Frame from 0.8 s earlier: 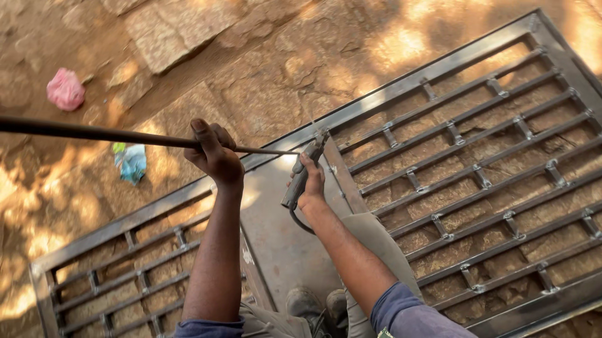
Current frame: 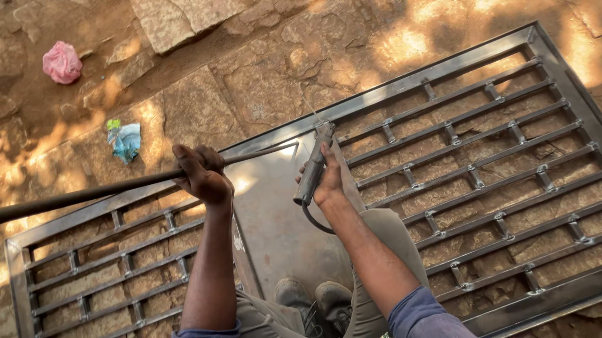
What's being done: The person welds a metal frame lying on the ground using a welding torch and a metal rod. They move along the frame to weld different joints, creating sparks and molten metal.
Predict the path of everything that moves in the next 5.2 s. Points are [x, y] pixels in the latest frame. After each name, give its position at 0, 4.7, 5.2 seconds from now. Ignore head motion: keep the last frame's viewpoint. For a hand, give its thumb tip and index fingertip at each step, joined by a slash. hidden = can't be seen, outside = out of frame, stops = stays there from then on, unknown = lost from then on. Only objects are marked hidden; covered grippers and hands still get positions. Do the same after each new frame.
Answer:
black welding torch (electrode holder): [314, 164] [256, 212] [267, 219]
right hand: [328, 146]/[314, 152] [262, 241]/[260, 196] [252, 220]/[262, 210]

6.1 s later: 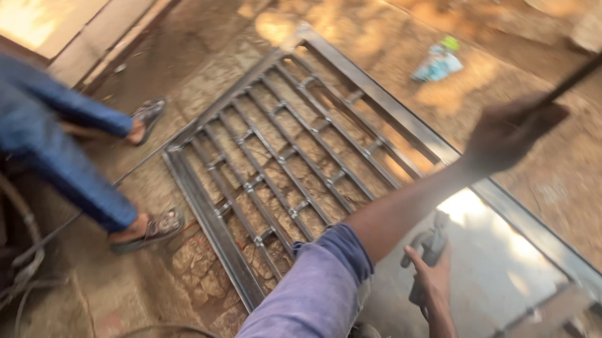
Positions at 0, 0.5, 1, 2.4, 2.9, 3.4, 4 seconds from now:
long metal rod: [564, 86] [568, 102] outside [554, 78] [554, 81] [496, 52] [548, 72]
left hand: [556, 118]/[559, 114] [565, 119]/[586, 109] [587, 140]/[571, 162] [529, 101]/[525, 126] [520, 100]/[518, 124] [494, 71]/[492, 95] [529, 95]/[531, 116]
right hand: [407, 250]/[437, 239] [411, 248]/[438, 236] [413, 249]/[446, 235] [413, 245]/[451, 234] [414, 248]/[449, 236] [414, 244]/[453, 231] [415, 246]/[453, 233]

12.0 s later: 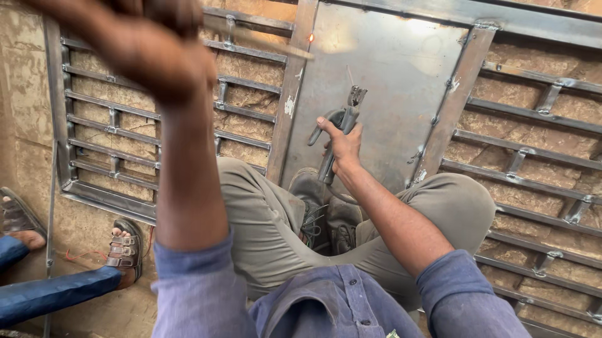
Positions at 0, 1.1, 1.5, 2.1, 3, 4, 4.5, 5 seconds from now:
long metal rod: [245, 39] [136, 39] [148, 40] [139, 36] [136, 40] [142, 22] outside outside
black welding torch (electrode holder): [342, 130] [319, 134] [319, 133] [317, 133] [317, 135] [340, 116] [341, 122] [334, 126]
left hand: [62, 15]/outside [131, 70]/[198, 54] [114, 75]/[191, 55] [120, 69]/[190, 52] [116, 69]/[185, 54] [106, 55]/[166, 33] outside/[188, 10] [166, 32]/[207, 35]
right hand: [319, 120]/[343, 122] [298, 151]/[324, 127] [297, 151]/[324, 126] [298, 153]/[327, 122] [298, 153]/[328, 123] [314, 109]/[339, 101] [311, 122]/[344, 102] [312, 125]/[341, 101]

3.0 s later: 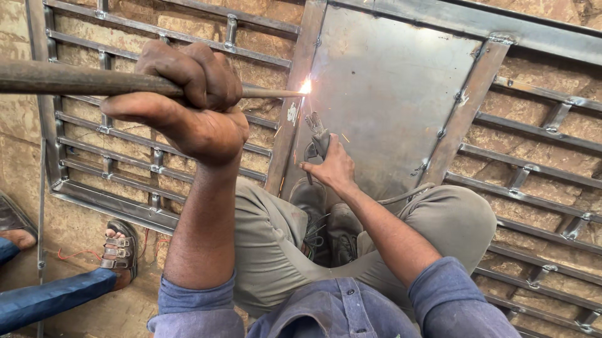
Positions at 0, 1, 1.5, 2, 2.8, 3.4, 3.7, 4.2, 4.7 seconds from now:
long metal rod: [141, 84] [147, 60] [133, 10] outside outside outside outside [17, 11] hidden
black welding torch (electrode holder): [322, 146] [347, 134] [351, 146] [342, 149] [341, 144] [340, 143] [337, 143] [342, 145] [360, 108]
left hand: [119, 119]/[194, 92] [108, 99]/[172, 68] [158, 24]/[198, 46] [175, 81]/[217, 72] [156, 67]/[199, 68] [157, 66]/[200, 67] [154, 69]/[197, 67] [56, 99]/[162, 66] unknown
right hand: [302, 165]/[333, 134] [321, 127]/[347, 118] [320, 146]/[354, 125] [321, 148]/[351, 122] [323, 142]/[349, 117] [322, 143]/[346, 118] [321, 144]/[346, 118] [323, 142]/[346, 120] [341, 99]/[371, 87]

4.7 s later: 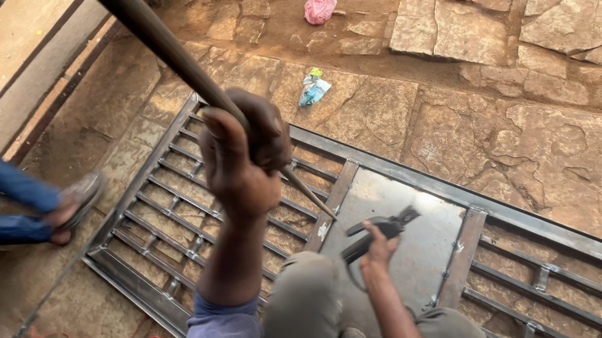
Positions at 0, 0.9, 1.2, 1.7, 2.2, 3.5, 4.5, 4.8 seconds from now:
long metal rod: [218, 100] outside outside [215, 13] [242, 124] [52, 189] [54, 198] [83, 113]
black welding torch (electrode holder): [380, 234] [527, 249] [502, 208] [434, 169] [356, 182] [339, 192] [329, 191] [329, 199]
left hand: [211, 116]/[271, 129] outside/[333, 17] outside/[297, 29] [210, 29]/[251, 54] [120, 77]/[181, 114] [54, 199]/[130, 200] [53, 209]/[122, 202] [81, 122]/[147, 138]
right hand: [366, 224]/[388, 221] [532, 232]/[547, 255] [487, 196]/[522, 202] [419, 158]/[446, 153] [348, 177]/[356, 167] [337, 166]/[333, 172] [327, 158]/[322, 175] [319, 176]/[319, 179]

